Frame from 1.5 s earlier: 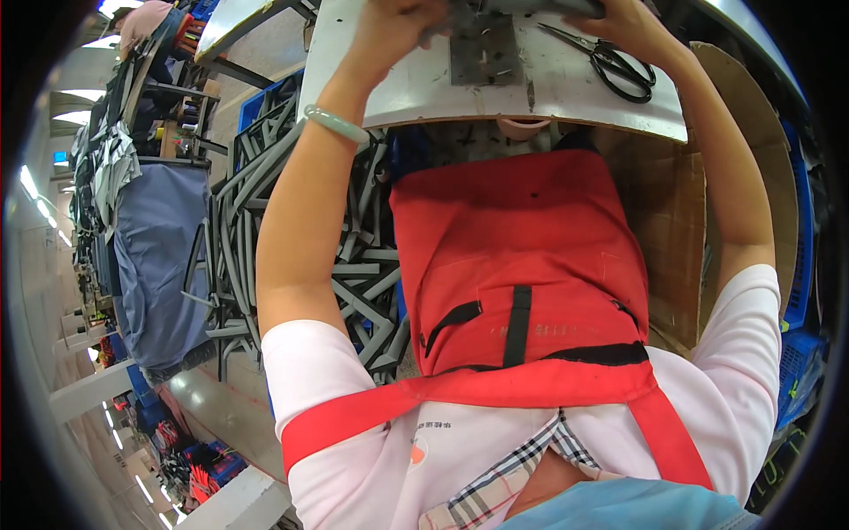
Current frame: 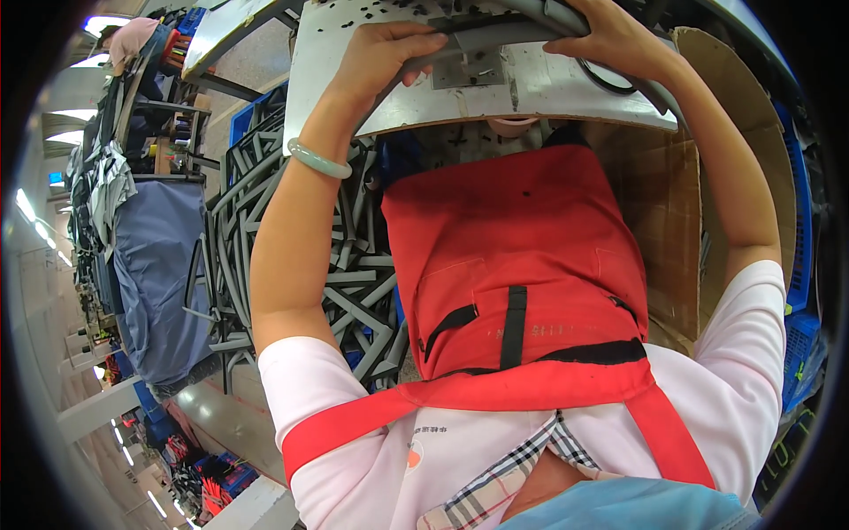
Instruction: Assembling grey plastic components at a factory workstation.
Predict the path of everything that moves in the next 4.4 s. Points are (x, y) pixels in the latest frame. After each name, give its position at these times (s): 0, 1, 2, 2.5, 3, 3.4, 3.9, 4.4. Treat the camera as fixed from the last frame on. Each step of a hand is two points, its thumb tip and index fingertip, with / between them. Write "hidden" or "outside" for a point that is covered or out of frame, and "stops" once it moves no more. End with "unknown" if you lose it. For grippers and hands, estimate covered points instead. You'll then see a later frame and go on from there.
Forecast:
bundle of grey fabric strips: (584, 29) (533, 108) (642, 61) (626, 56) (611, 36) (610, 32) (611, 165) (733, 224)
grey strip with black edge: hidden hidden hidden (403, 90) (391, 68) (379, 77) (371, 129) (360, 142)
left hand: (442, 39)/(444, 38) (451, 94)/(449, 83) (490, 131)/(494, 104) (451, 65)/(444, 66) (436, 31)/(438, 34) (430, 21)/(437, 22) (386, 76)/(392, 81) (371, 81)/(379, 90)
right hand: (553, 51)/outside (534, 118)/(513, 77) (604, 63)/(609, 18) (574, 32)/(583, 11) (562, 7)/(573, 0) (573, 2)/outside (648, 94)/(610, 83) (785, 203)/(782, 198)

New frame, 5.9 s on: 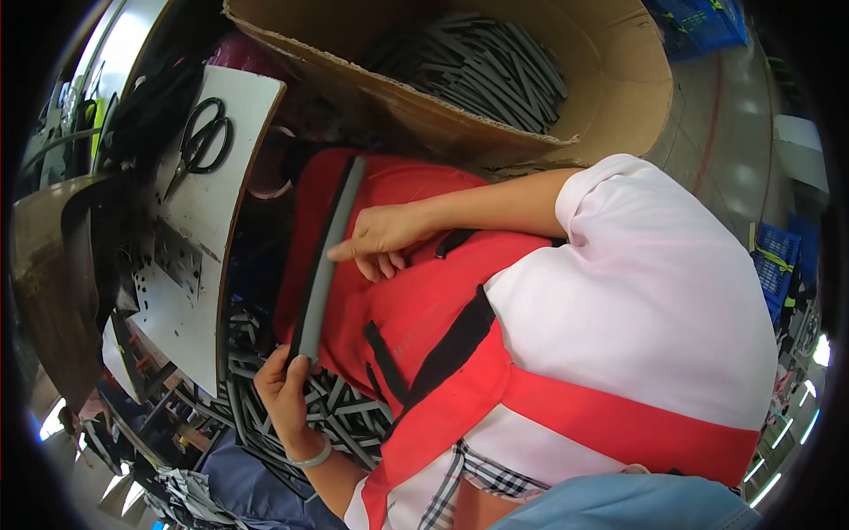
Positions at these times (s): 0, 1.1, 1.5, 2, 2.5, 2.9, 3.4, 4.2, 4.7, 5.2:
grey strip with black edge: (328, 258) (236, 215) (302, 232) (271, 198) (173, 197) (158, 201) (146, 190) (189, 215) (164, 175) hidden
left hand: (301, 357)/(304, 350) (227, 331)/(230, 329) (250, 327)/(250, 324) (224, 329)/(224, 325) (163, 300)/(169, 293) (156, 296)/(159, 287) (147, 290)/(153, 281) (201, 341)/(210, 330) (156, 310)/(162, 299) (144, 301)/(152, 290)
right hand: (332, 254)/(367, 274) (240, 283)/(235, 278) (286, 286)/(281, 282) (262, 275)/(245, 267) (181, 222)/(156, 219) (170, 228)/(155, 217) (149, 212)/(123, 212) (203, 235)/(167, 234) (176, 202)/(155, 186) (155, 204)/(139, 183)

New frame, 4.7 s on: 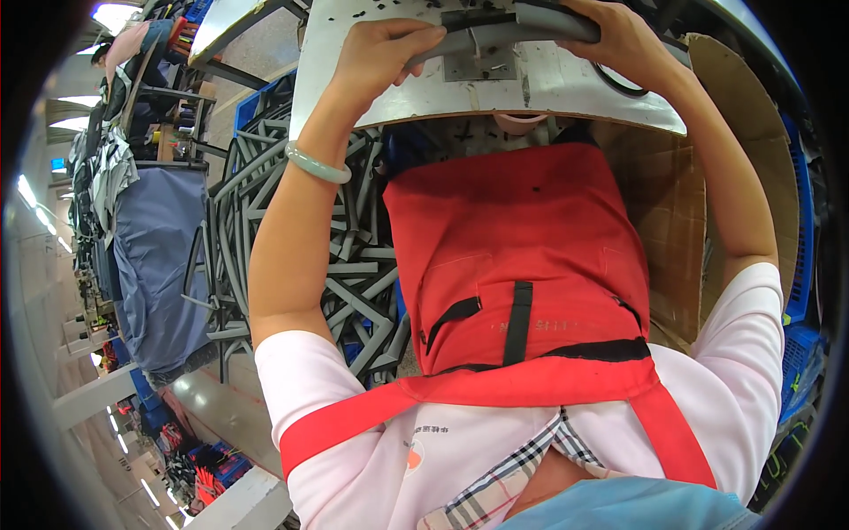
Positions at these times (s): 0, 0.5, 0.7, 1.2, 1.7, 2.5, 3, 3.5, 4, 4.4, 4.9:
bundle of grey fabric strips: hidden (566, 8) (584, 18) (548, 88) (576, 82) (569, 15) (581, 14) (531, 120) (539, 107) (596, 61) (605, 25)
left hand: (434, 35)/(433, 39) (420, 15)/(426, 22) (402, 34)/(405, 37) (446, 109)/(443, 110) (463, 83)/(464, 90) (443, 25)/(442, 27) (410, 9)/(420, 17) (526, 46)/(528, 52) (459, 152)/(454, 141) (459, 113)/(460, 122) (455, 31)/(454, 32)
right hand: (563, 43)/(571, 18) (554, 19)/outside (573, 40)/(567, 7) (541, 106)/(531, 63) (600, 108)/(572, 44) (574, 44)/outside (578, 36)/outside (463, 138)/(451, 128) (550, 143)/(533, 89) (599, 104)/(585, 31) (580, 51)/outside

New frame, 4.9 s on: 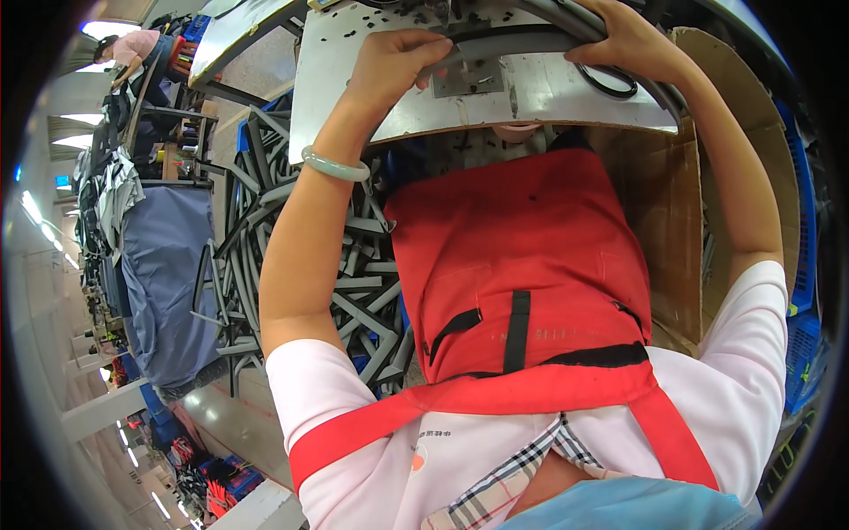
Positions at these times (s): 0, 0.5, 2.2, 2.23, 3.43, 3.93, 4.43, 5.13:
bundle of grey fabric strips: (597, 33) (593, 21) (475, 213) (474, 212) (469, 233) (599, 99) (601, 73) (588, 36)
left hand: (449, 46)/(449, 45) (428, 30)/(438, 38) (376, 237)/(376, 227) (372, 240)/(379, 231) (385, 231)/(410, 228) (484, 183)/(472, 101) (462, 97)/(467, 94) (432, 42)/(440, 43)
right hand: (573, 61)/(569, 5) (567, 41)/(563, 5) (488, 235)/(484, 214) (484, 235)/(481, 214) (508, 235)/(484, 206) (609, 141)/(583, 76) (601, 95)/(589, 36) (564, 59)/(557, 31)

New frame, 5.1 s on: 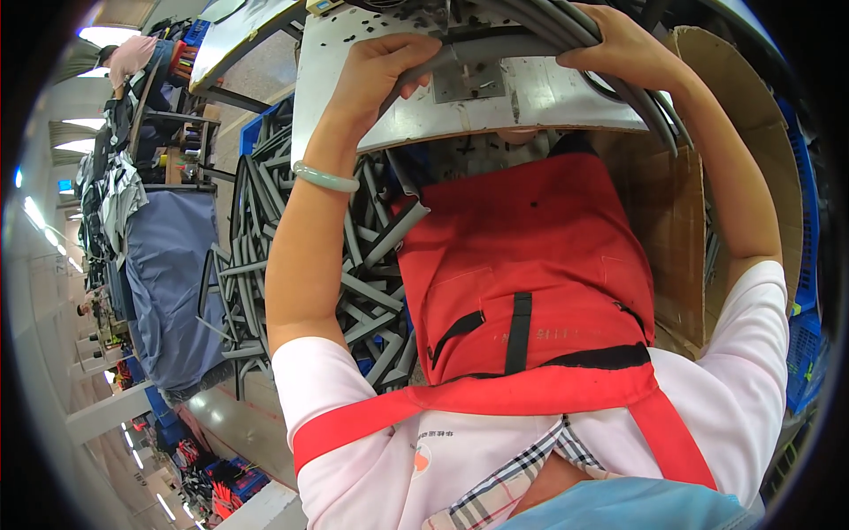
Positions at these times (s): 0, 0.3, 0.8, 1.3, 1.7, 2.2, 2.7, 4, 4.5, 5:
bundle of grey fabric strips: (590, 40) (596, 37) (530, 174) (546, 135) (576, 131) (629, 171) (544, 194) (600, 70) (590, 42) (592, 35)
grey strip with black edge: hidden hidden hidden hidden hidden hidden hidden (399, 121) (398, 91) (403, 77)
left hand: (433, 48)/(441, 48) (428, 35)/(439, 42) (540, 91)/(530, 87) (442, 175)/(440, 149) (451, 164)/(446, 164) (420, 174)/(432, 155) (448, 171)/(448, 157) (461, 88)/(456, 85) (445, 54)/(446, 53) (438, 44)/(443, 40)
right hand: (567, 63)/(558, 35) (565, 55)/(562, 31) (469, 185)/(453, 170) (560, 153)/(547, 118) (589, 156)/(579, 111) (628, 221)/(601, 151) (584, 223)/(557, 177) (614, 101)/(590, 52) (593, 75)/(577, 38) (629, 82)/(595, 44)

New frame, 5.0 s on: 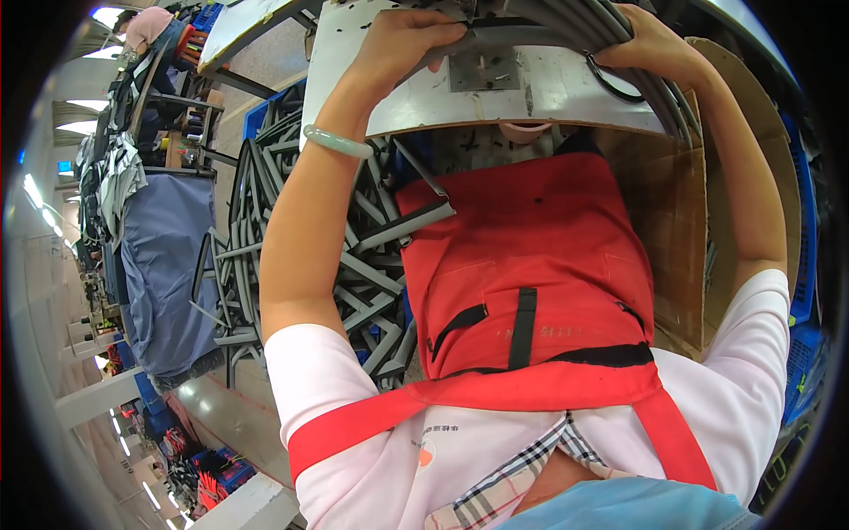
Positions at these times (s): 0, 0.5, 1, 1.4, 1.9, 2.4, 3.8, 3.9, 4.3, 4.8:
bundle of grey fabric strips: (604, 33) (739, 213) (712, 262) hidden hidden hidden hidden hidden hidden hidden
grey strip with black edge: (418, 64) (337, 110) (351, 108) (407, 162) (626, 214) (500, 92) (551, 33) (554, 31) (552, 24) (530, 151)
grey strip with black edge: hidden hidden hidden hidden hidden hidden (412, 65) (416, 63) (403, 60) (552, 104)
left hand: (455, 33)/(458, 31) (347, 71)/(351, 73) (362, 80)/(358, 84) (406, 103)/(405, 95) (527, 194)/(522, 178) (529, 147)/(527, 156) (461, 38)/(458, 35) (459, 35)/(458, 34) (422, 27)/(425, 35) (468, 77)/(469, 77)
right hand: (638, 79)/(606, 41) (727, 128)/(733, 70) (720, 274)/(738, 264) (724, 224)/(730, 211) (581, 201)/(555, 189) (551, 186)/(538, 122) (527, 50)/(517, 18) (524, 44)/(515, 12) (534, 36)/(542, 14) (484, 161)/(457, 137)

